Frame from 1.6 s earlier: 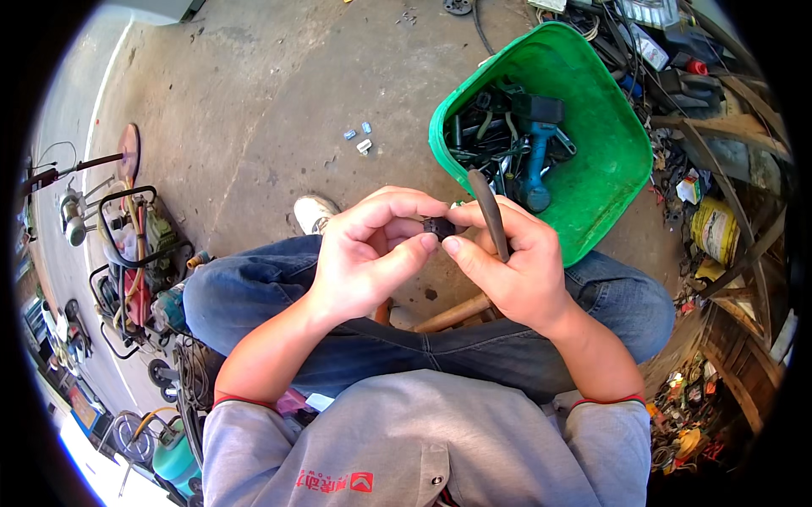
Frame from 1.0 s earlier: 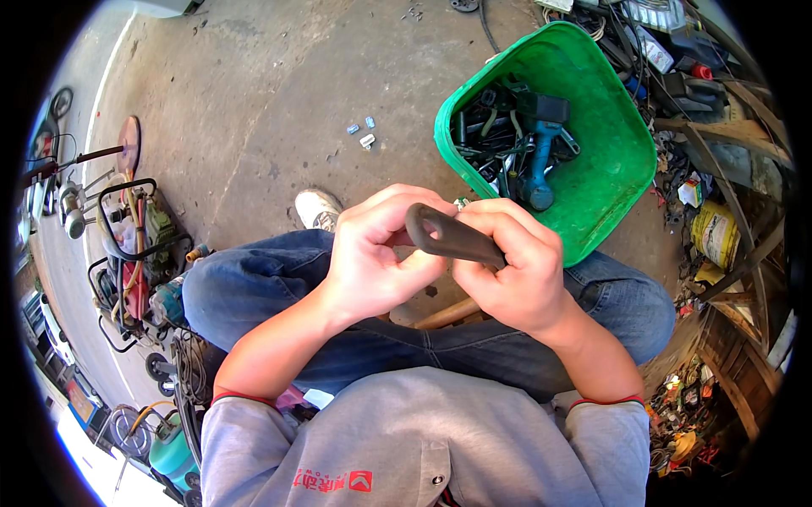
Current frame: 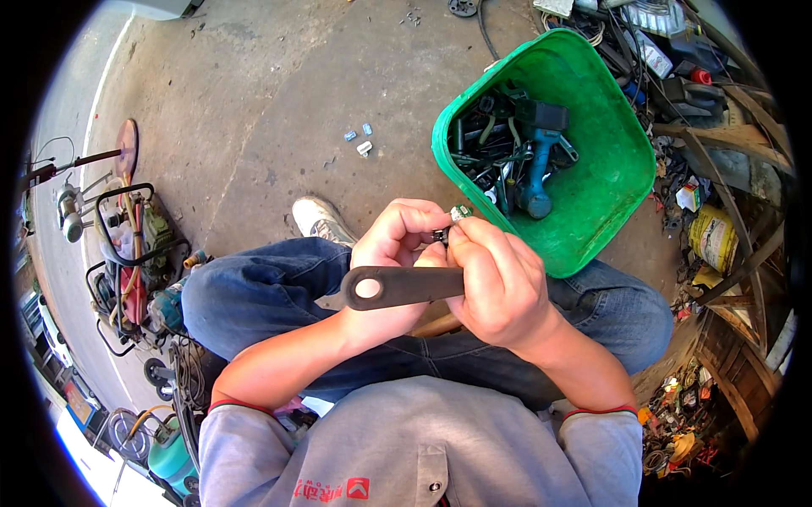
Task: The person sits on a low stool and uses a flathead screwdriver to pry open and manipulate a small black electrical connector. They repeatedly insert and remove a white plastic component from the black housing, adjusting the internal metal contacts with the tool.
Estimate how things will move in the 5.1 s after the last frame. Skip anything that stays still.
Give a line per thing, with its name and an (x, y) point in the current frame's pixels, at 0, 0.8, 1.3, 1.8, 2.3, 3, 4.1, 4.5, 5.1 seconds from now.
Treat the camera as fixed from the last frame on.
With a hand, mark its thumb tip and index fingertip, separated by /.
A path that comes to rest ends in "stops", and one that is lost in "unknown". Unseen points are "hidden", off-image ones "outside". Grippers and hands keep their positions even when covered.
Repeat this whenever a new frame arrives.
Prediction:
metal scraper with dark handle: (425, 285) (529, 251) (573, 231) (634, 254) (596, 350) (580, 358) (577, 367) (581, 366) (598, 363)
small black microswitch body: (440, 234) (455, 241) (444, 226) (429, 210) (433, 228) (441, 242) (447, 252) stops
left hand: (437, 249)/(445, 225) (445, 260)/(451, 224) (418, 224)/(431, 185) (419, 233)/(431, 171) (417, 242)/(442, 194) (425, 253)/(450, 213) (438, 264)/(458, 224) (440, 266)/(457, 227) (434, 260)/(453, 231)
right hand: (450, 260)/(461, 233) (472, 259)/(476, 237) (489, 241)/(482, 236) (546, 227)/(510, 215) (482, 274)/(488, 258) (488, 292)/(485, 266) (484, 296)/(485, 272) (489, 301)/(484, 273) (486, 293)/(482, 269)

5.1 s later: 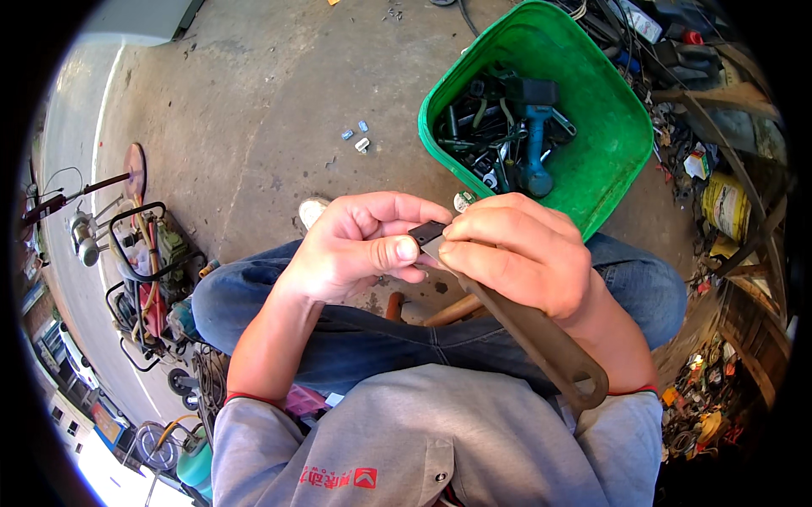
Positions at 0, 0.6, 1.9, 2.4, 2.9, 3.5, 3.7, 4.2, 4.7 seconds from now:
metal scraper with dark handle: (519, 324) (518, 312) (513, 161) (421, 161) (403, 155) stops
small black microswitch body: (428, 233) (428, 240) (371, 239) (229, 239) (229, 233) (237, 218) (299, 219) (451, 248) (433, 237)
black plastic switch cover: (428, 232) (409, 217) (443, 184) (413, 188) (409, 185) (403, 181) stops
thin metal switch lever: (330, 162) (330, 162) (330, 162) (330, 162) (330, 162) (311, 149) (343, 136) (441, 212) (418, 210)
left hand: (413, 241)/(438, 213) (418, 254)/(434, 216) (372, 252)/(377, 222) (226, 255)/(223, 236) (228, 246)/(226, 224) (236, 230)/(231, 207) (296, 231)/(294, 206) (434, 256)/(434, 223) (424, 240)/(416, 188)
right hand: (471, 272)/(460, 246) (463, 268)/(457, 239) (448, 187)/(451, 172) (410, 180)/(414, 182) (345, 175)/(345, 164) (317, 155)/(324, 152) (353, 130)/(352, 134) (469, 217)/(457, 224) (441, 210)/(436, 218)

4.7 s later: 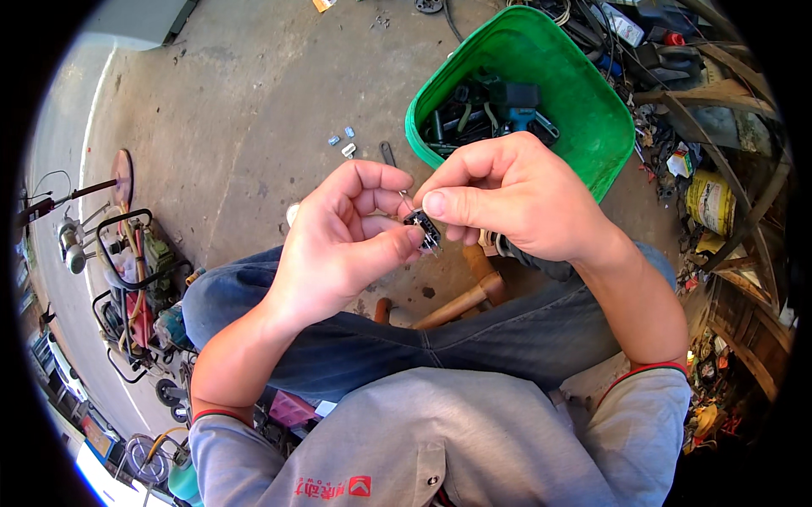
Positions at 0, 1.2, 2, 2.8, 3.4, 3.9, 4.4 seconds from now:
small black microswitch body: (422, 229) (426, 234) (411, 205) (420, 204) (414, 215) stops
thin metal switch lever: (409, 200) hidden hidden (380, 196) hidden hidden hidden
left hand: (414, 232)/(405, 183) (415, 235)/(409, 187) (393, 202)/(390, 174) (390, 228)/(378, 183) (385, 240)/(362, 212) (388, 242)/(363, 224) (388, 249)/(367, 235)
right hand: (431, 199)/(426, 210) (424, 208)/(420, 206) (416, 186)/(411, 180) (428, 227)/(434, 188) (426, 232)/(433, 192) (425, 237)/(433, 196) unknown

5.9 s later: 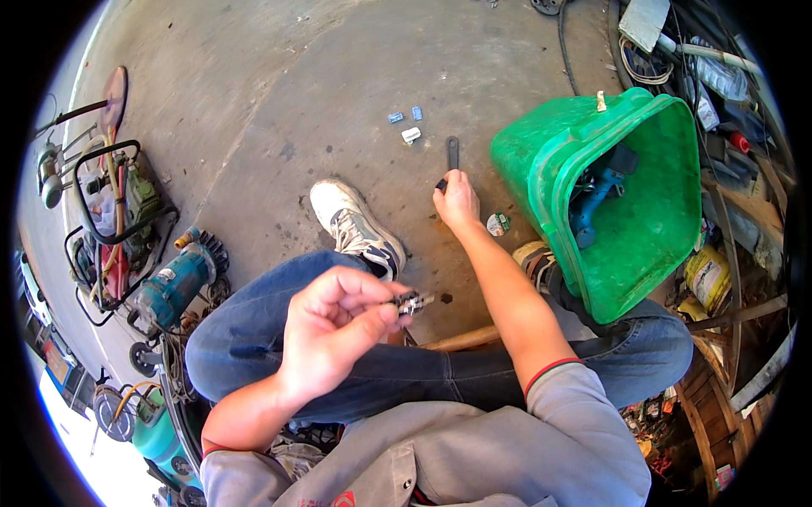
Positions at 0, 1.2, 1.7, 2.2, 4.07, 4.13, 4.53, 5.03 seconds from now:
small black microswitch body: (407, 303) (534, 321) (539, 326) (537, 336) (543, 362) (542, 361) (546, 368) (539, 344)
black plastic switch cover: (441, 185) (592, 317) (595, 335) (552, 350) (544, 368) (544, 366) hidden hidden
thin metal switch lever: hidden (518, 313) hidden hidden (518, 363) (517, 363) (530, 366) (524, 344)
left hand: (388, 315)/(386, 298) (508, 319)/(522, 300) (514, 322)/(529, 306) (520, 341)/(533, 317) (516, 364)/(550, 344) (520, 365)/(549, 340) (526, 367)/(545, 357) (523, 359)/(528, 344)
right hand: (437, 190)/(448, 178) (582, 333)/(606, 296) (590, 356)/(600, 312) (555, 355)/(566, 347) (547, 368)/(566, 356) (545, 366)/(564, 355) (546, 372)/(566, 365) (541, 356)/(548, 345)

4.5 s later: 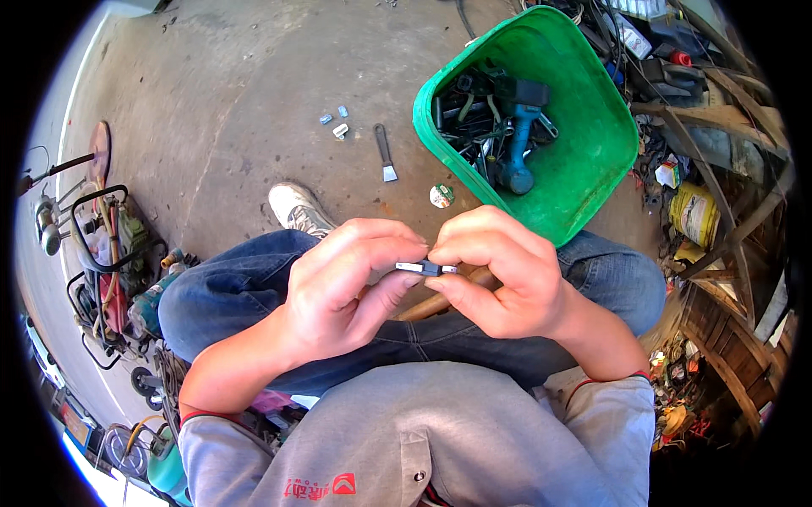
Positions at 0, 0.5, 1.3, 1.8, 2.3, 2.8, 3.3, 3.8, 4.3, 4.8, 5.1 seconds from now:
small black microswitch body: (430, 269) (436, 258) (499, 242) (537, 230) (512, 199) (496, 194) (482, 203) (454, 217) (450, 221) (470, 229) (474, 234)
thin metal switch lever: (409, 266) (419, 259) (474, 238) (514, 222) (499, 186) (481, 183) (473, 188) (467, 179) (457, 185) (479, 186) (482, 192)
white plastic switch holder: (340, 131) (340, 131) (340, 131) (350, 128) (440, 202) (427, 225) (410, 222) (419, 204) (427, 212) (419, 230) (427, 231)
left hand: (411, 273)/(417, 250) (424, 278)/(426, 260) (334, 155)/(323, 137) (355, 142)/(348, 125) (429, 241)/(426, 177) (406, 257)/(417, 191) (405, 239)/(407, 177) (379, 205)/(399, 160) (399, 218)/(412, 169) (378, 218)/(406, 173) (383, 221)/(411, 177)
right hand: (442, 279)/(445, 256) (443, 270)/(445, 255) (496, 260)/(494, 221) (529, 247)/(534, 207) (520, 224)/(521, 175) (499, 214)/(502, 178) (488, 221)/(495, 186) (468, 239)/(459, 192) (458, 239)/(456, 199) (480, 248)/(467, 198) (485, 250)/(474, 201)

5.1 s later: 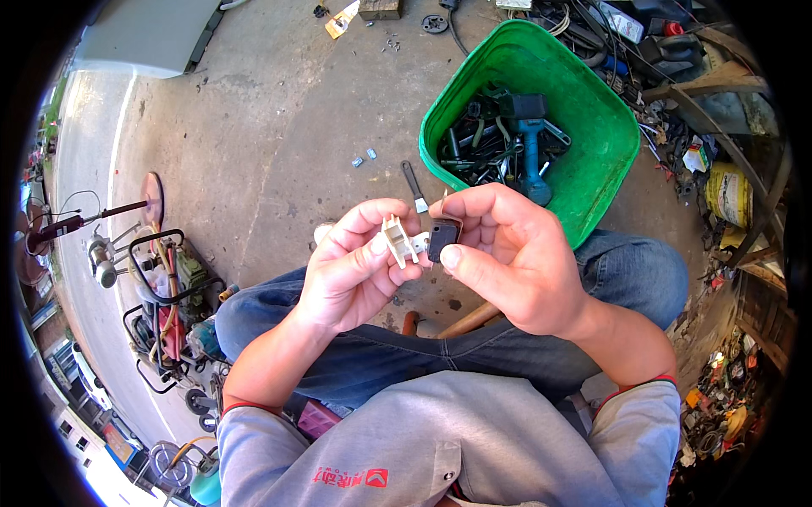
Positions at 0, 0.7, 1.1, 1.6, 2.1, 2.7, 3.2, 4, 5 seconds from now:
small black microswitch body: (443, 240) (444, 231) (448, 222) (447, 230) (449, 217) (444, 226) (444, 240) (434, 249) (430, 252)
thin metal switch lever: (444, 204) (447, 198) (446, 191) (438, 197) (445, 186) (439, 198) (434, 213) (427, 222) (421, 236)
white plastic switch holder: (402, 241) (404, 237) (408, 227) (421, 237) (413, 234) (409, 239) (419, 245) (416, 251) (408, 255)
left hand: (374, 238)/(397, 202) (378, 237)/(401, 202) (386, 235)/(402, 204) (418, 272)/(408, 208) (418, 270)/(403, 209) (408, 268)/(397, 219) (418, 273)/(415, 224) (416, 277)/(414, 229) (408, 272)/(405, 237)
right hand: (453, 252)/(440, 213) (455, 243)/(438, 208) (458, 235)/(443, 198) (456, 235)/(433, 208) (461, 221)/(441, 199) (456, 227)/(439, 208) (452, 240)/(437, 224) (446, 255)/(433, 231) (444, 263)/(430, 234)

